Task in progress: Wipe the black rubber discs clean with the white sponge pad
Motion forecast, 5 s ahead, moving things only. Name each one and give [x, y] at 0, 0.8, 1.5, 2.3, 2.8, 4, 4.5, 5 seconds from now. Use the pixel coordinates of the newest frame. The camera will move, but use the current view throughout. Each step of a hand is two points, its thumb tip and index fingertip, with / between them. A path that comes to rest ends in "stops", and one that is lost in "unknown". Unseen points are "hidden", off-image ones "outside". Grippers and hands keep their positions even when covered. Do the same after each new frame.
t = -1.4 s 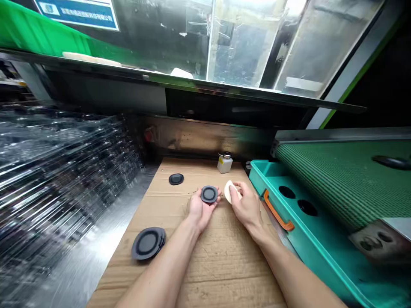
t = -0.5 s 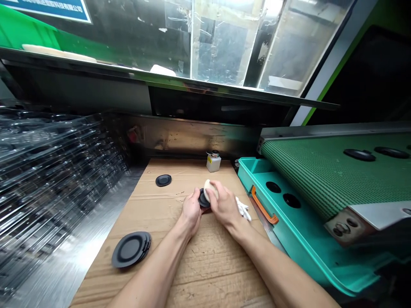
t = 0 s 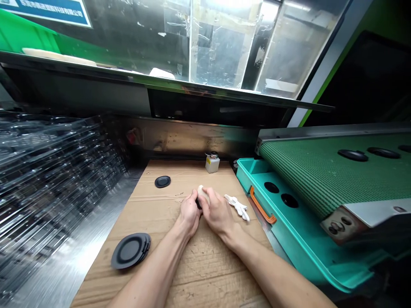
black rubber disc: [198, 203] [193, 191] [204, 198] [204, 193] [206, 193] [194, 195] [196, 185] [207, 195]
white half-round sponge pad: [201, 192] [211, 204] hidden hidden hidden [199, 190] [205, 199] [207, 196]
white crumpled cloth: [238, 207] [226, 196] [206, 191] [204, 198] [217, 188] [241, 209] stops
left hand: [198, 190]/[204, 190] [186, 184]/[198, 183] [203, 189]/[208, 191] [202, 188]/[208, 188] [205, 187]/[210, 188] [193, 186]/[202, 184] [202, 187]/[193, 174] [212, 199]/[197, 174]
right hand: [204, 194]/[203, 188] [226, 195]/[227, 198] [209, 196]/[207, 200] [206, 198]/[204, 199] [211, 195]/[211, 196] [202, 201]/[198, 191] [203, 206]/[203, 202] [209, 206]/[209, 206]

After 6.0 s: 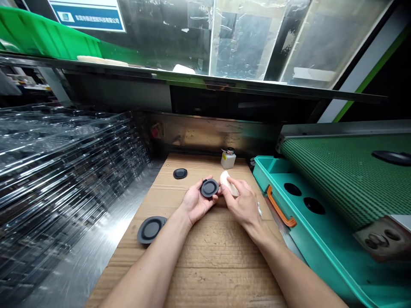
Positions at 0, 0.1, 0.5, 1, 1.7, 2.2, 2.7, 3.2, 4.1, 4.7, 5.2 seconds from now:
black rubber disc: [209, 188] [206, 186] [205, 187] [215, 200] [219, 211] [221, 211] [218, 207] [219, 206] [223, 216] [207, 194] [207, 193]
white half-round sponge pad: [227, 181] [226, 184] [224, 204] stops
white crumpled cloth: [259, 209] [259, 209] [240, 198] [224, 189] [221, 198] [224, 199] [225, 201] [221, 196] [245, 204] [260, 208] [260, 208]
left hand: [205, 179]/[212, 177] [202, 178]/[210, 177] [199, 180]/[210, 182] [209, 182]/[222, 194] [220, 187]/[226, 217] [222, 187]/[227, 217] [215, 181]/[226, 208] [216, 180]/[228, 207] [223, 185]/[227, 215] [196, 178]/[216, 190] [197, 180]/[216, 189]
right hand: [226, 187]/[227, 179] [224, 189]/[225, 184] [238, 192]/[238, 191] [229, 188]/[226, 191] [224, 202]/[226, 208] [225, 203]/[228, 211] [228, 199]/[229, 207] [227, 200]/[227, 209] [225, 200]/[226, 207] [239, 205]/[232, 192] unknown

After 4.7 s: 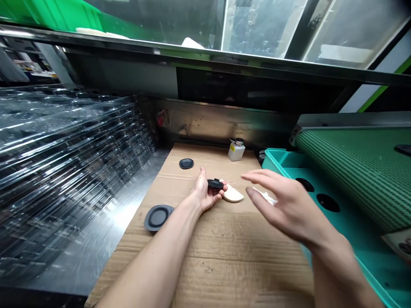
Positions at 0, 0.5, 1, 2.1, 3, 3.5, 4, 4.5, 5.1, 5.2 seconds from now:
black rubber disc: [215, 184] [214, 183] [207, 172] [188, 162] [186, 161] stops
black rubber disc: [405, 150] [405, 150] [405, 150] [405, 150] [405, 150] [405, 150] outside [210, 165] [218, 181] [226, 176]
white half-round sponge pad: [233, 194] [233, 194] [233, 194] [228, 188] [227, 187] [231, 188] [229, 187] [228, 187] [225, 179] [222, 182]
left hand: [203, 168]/[224, 181] [204, 169]/[224, 179] [210, 166]/[210, 169] [196, 169]/[187, 157] [193, 167]/[187, 159] [269, 128]/[258, 128] outside [215, 160]/[214, 158] [218, 171]/[229, 170] [219, 170]/[230, 170]

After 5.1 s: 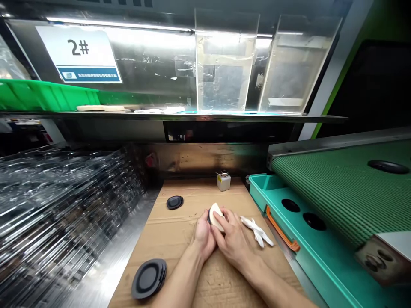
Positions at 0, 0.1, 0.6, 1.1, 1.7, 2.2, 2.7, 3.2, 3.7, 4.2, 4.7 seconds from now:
black rubber disc: [211, 218] [218, 211] [212, 215] [215, 216] [216, 215] [221, 218] [216, 221] [215, 222] [217, 218] [207, 214] [211, 210]
white half-round sponge pad: [216, 216] [214, 219] [219, 209] [224, 203] [224, 220] [227, 216] [216, 222] [218, 215] [223, 208] [230, 212] [221, 224]
left hand: [209, 208]/[219, 206] [210, 207]/[220, 205] [210, 209]/[219, 206] [210, 209]/[217, 206] [213, 208]/[220, 206] [217, 210]/[224, 209] [214, 210]/[223, 209] [215, 211]/[222, 209] [214, 210]/[221, 209] [200, 210]/[210, 206] [212, 207]/[211, 201]
right hand: [217, 228]/[212, 214] [216, 228]/[209, 214] [220, 220]/[215, 211] [226, 215]/[225, 201] [226, 216]/[221, 211] [230, 215]/[224, 211] [221, 216]/[221, 210] [223, 214]/[222, 205] [224, 214]/[224, 206] [233, 211]/[231, 204] [225, 221]/[223, 216]

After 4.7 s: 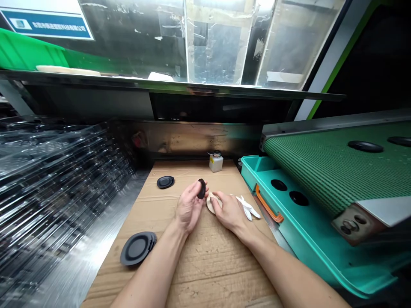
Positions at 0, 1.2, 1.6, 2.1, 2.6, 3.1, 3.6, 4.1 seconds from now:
black rubber disc: [201, 188] [202, 193] [195, 193] [209, 198] [206, 196] [200, 191] [204, 197] [193, 190]
white half-round sponge pad: [211, 203] [212, 209] [220, 209] [219, 208] [218, 207] [218, 207] [213, 189] [212, 196]
white crumpled cloth: [249, 208] [249, 208] [235, 200] [212, 202] [207, 204] [229, 208] [247, 212] [247, 212]
left hand: [201, 185]/[202, 180] [210, 195]/[201, 183] [190, 183]/[195, 183] [207, 188]/[215, 186] [205, 189]/[214, 189] [209, 193]/[195, 175] [200, 189]/[211, 187] [191, 183]/[194, 184]
right hand: [215, 199]/[213, 195] [214, 200]/[213, 198] [237, 198]/[243, 200] [215, 193]/[216, 198] [211, 196]/[213, 198] [215, 210]/[216, 204] [209, 203]/[208, 191] [212, 204]/[211, 195]

